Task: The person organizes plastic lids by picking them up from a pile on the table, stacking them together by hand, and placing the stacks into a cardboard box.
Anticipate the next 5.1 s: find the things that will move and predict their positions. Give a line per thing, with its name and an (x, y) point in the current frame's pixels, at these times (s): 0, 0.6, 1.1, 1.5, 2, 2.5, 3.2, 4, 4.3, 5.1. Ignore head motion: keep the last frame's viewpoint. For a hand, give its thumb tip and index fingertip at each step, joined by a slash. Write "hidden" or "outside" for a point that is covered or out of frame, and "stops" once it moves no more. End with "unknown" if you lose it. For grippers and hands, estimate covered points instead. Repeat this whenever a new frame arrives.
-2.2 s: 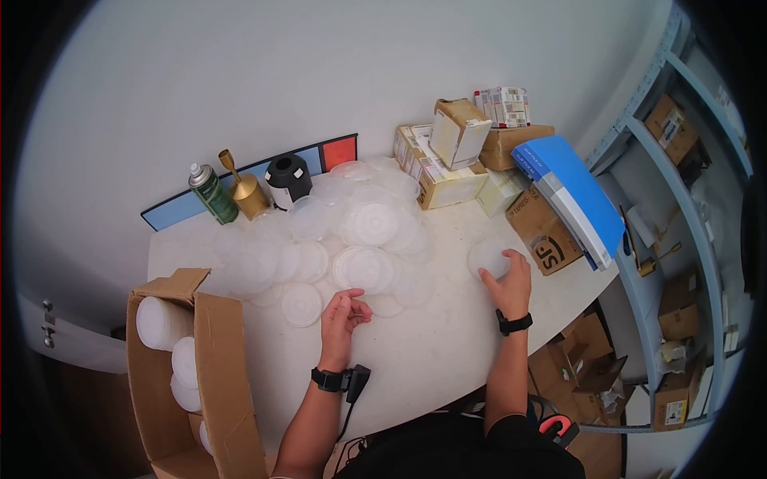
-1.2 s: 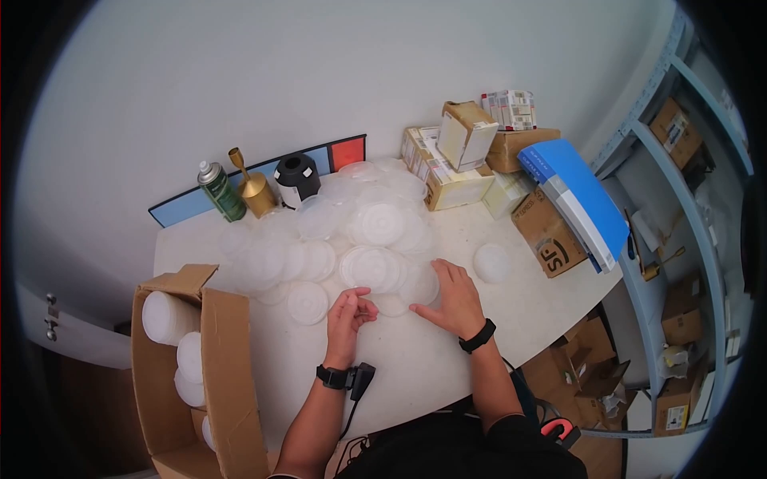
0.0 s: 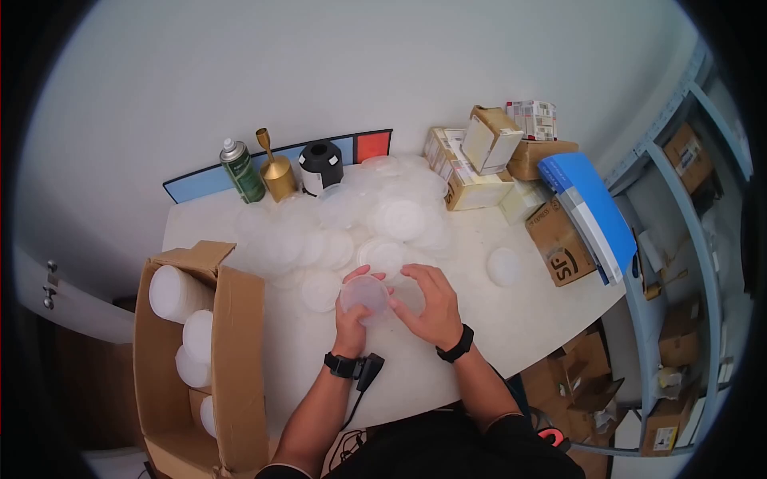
stack of translucent plastic lids: (363, 298) (339, 297) (369, 302) (367, 304) (374, 296) (369, 301) (374, 301) (382, 301) (492, 255) (506, 263)
left hand: (365, 306)/(369, 267) (341, 295)/(337, 269) (365, 299)/(363, 271) (361, 306)/(363, 271) (372, 309)/(367, 266) (330, 298)/(375, 268) (337, 295)/(376, 270) (341, 290)/(384, 268) (343, 284)/(388, 277) (354, 287)/(390, 294)
right hand: (391, 307)/(405, 271) (392, 293)/(414, 245) (362, 331)/(379, 277) (378, 336)/(380, 294) (372, 321)/(392, 289) (365, 329)/(388, 294) (373, 320)/(390, 294) (383, 327)/(391, 292) (477, 271)/(502, 248) (499, 278)/(520, 258)

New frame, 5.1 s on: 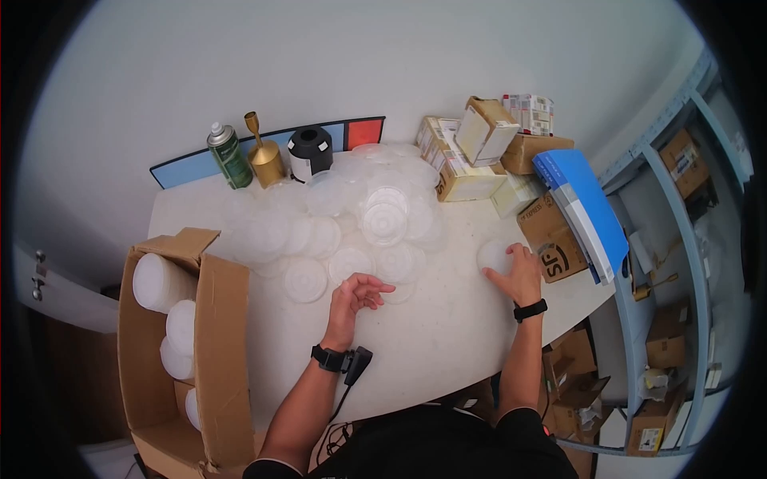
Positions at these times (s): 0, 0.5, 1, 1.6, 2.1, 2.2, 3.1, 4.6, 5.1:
stack of translucent plastic lids: (400, 262) (400, 262) (386, 269) (368, 277) (372, 280) (373, 275) (366, 278) (366, 283) (367, 284)
left hand: (341, 277)/(377, 285) (310, 283)/(321, 293) (309, 291)/(316, 284) (317, 288)/(319, 279) (355, 287)/(362, 283) (363, 287)/(368, 280) (347, 279)/(354, 278) (335, 274)/(349, 289) (348, 277)/(355, 287)
right hand: (489, 272)/(511, 253) (408, 282)/(420, 259) (361, 276)/(380, 255) (382, 278)/(385, 268) (391, 272)/(395, 262) (392, 270)/(398, 265) (385, 275)/(385, 264) (387, 277)/(391, 271) (385, 277)/(390, 271)

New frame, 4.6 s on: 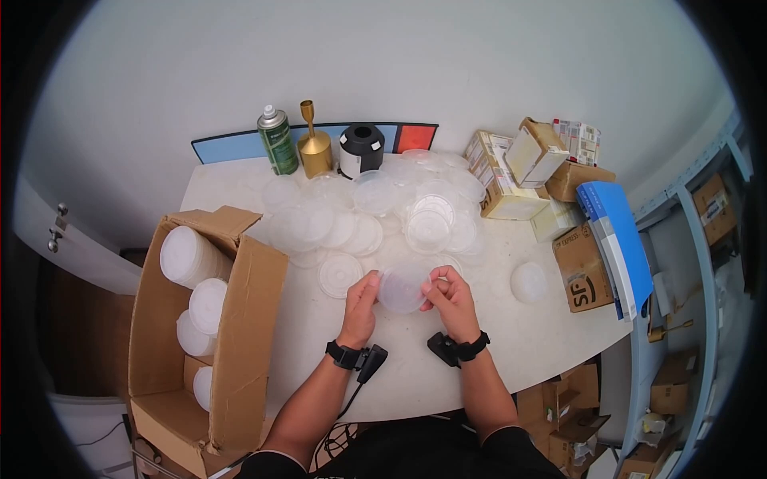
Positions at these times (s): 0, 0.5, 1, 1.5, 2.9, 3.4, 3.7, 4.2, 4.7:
stack of translucent plastic lids: (404, 289) (404, 290) (403, 286) (401, 295) (545, 281) (533, 280) stops
translucent plastic lid: (340, 275) (340, 275) (340, 275) (340, 275) (340, 275) (340, 275) (340, 275) (347, 275) (369, 278)
left hand: (374, 275)/(385, 292) (387, 280)/(392, 290) (393, 285)/(397, 284) (392, 286)/(396, 283) (388, 281)/(394, 279) (387, 283)/(392, 280) (333, 276)/(332, 272) (365, 281)/(327, 251) (381, 291)/(364, 259)
right hand: (424, 285)/(429, 280) (423, 285)/(428, 279) (405, 306)/(425, 275) (396, 316)/(409, 281) (529, 295)/(552, 279) (519, 295)/(543, 275) (518, 285)/(541, 268) (407, 299)/(417, 274) (407, 303)/(416, 280)

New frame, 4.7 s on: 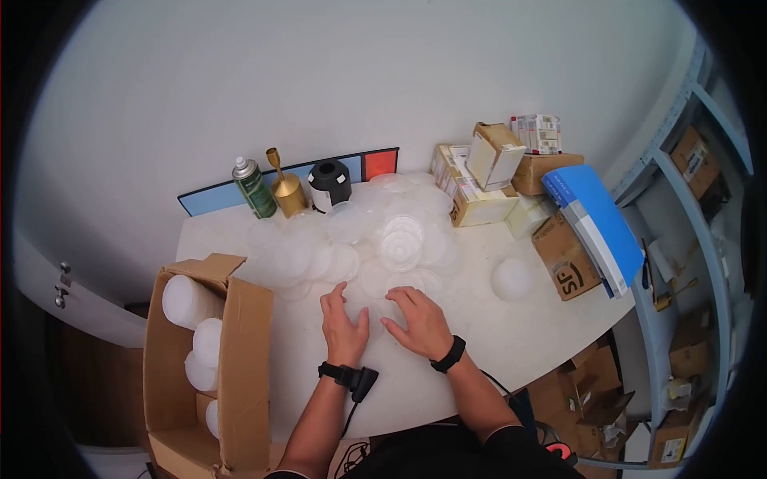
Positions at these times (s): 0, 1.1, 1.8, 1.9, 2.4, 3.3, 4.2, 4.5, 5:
stack of translucent plastic lids: (404, 295) (390, 301) (385, 314) (383, 322) (401, 313) (390, 317) (381, 317) stops
left hand: (364, 312)/(343, 285) (359, 306)/(367, 308) (356, 307)/(362, 312) (359, 308)/(365, 313) (362, 308)/(366, 312) (367, 312)/(375, 314) (352, 307)/(359, 311) stops
right hand: (387, 319)/(391, 296) (408, 295)/(408, 289) (386, 331)/(395, 284) (379, 349)/(378, 295) (382, 346)/(401, 285) (376, 347)/(394, 289) (380, 345)/(391, 304) stops

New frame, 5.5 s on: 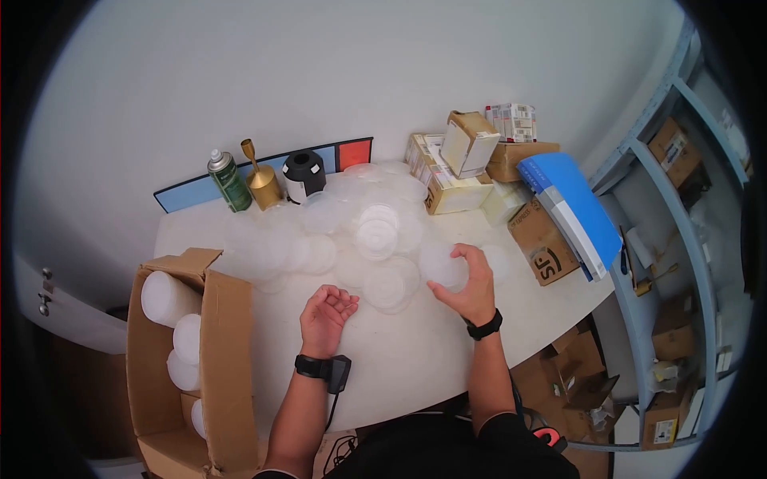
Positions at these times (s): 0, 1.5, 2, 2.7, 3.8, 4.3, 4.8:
stack of translucent plastic lids: (442, 263) (484, 264) stops
stack of translucent plastic lids: (376, 234) (376, 234) (371, 239) (333, 301) (331, 301) (350, 311) (349, 309)
left hand: (321, 291)/(335, 295) (323, 290)/(334, 293) (322, 288)/(334, 292) (320, 292)/(339, 269) (314, 288)/(339, 273) (336, 301)/(364, 289) (324, 296)/(357, 282)
right hand: (434, 283)/(456, 255) (406, 268)/(417, 243) (376, 259)/(370, 219) (336, 321)/(342, 287) (377, 313)/(381, 259) (360, 333)/(358, 277) (358, 334)/(356, 281)

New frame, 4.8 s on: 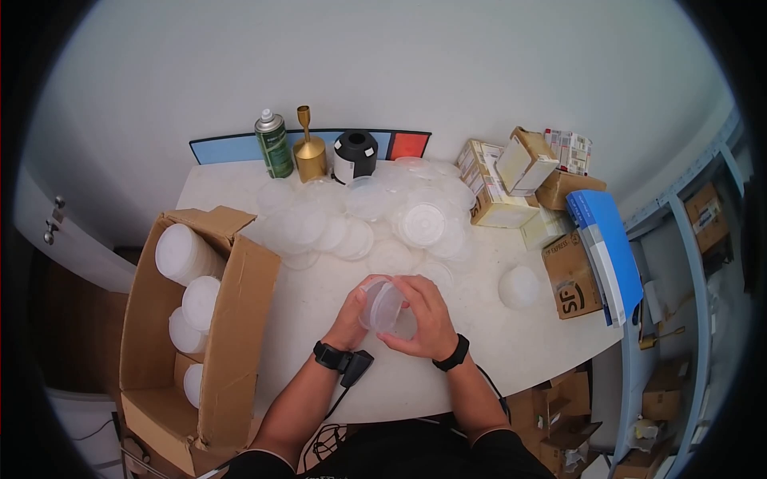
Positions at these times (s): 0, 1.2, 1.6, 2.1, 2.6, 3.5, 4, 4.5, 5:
stack of translucent plastic lids: (381, 305) (369, 297) (370, 298) (368, 297) (377, 301) (369, 299) stops
translucent plastic lid: hidden (429, 281) (430, 283) (418, 296) (383, 300) hidden hidden hidden hidden
left hand: (360, 288)/(393, 278) (357, 280)/(386, 274) (348, 275)/(387, 274) (337, 271)/(385, 273) (340, 273)/(388, 274) (347, 274)/(384, 274) stops
right hand: (384, 332)/(396, 279) (420, 299)/(446, 264) (422, 300)/(446, 265) (408, 312)/(423, 275) (389, 328)/(396, 294) (418, 298)/(433, 276) (410, 321)/(414, 296) (409, 322)/(420, 277) (407, 316)/(421, 271)

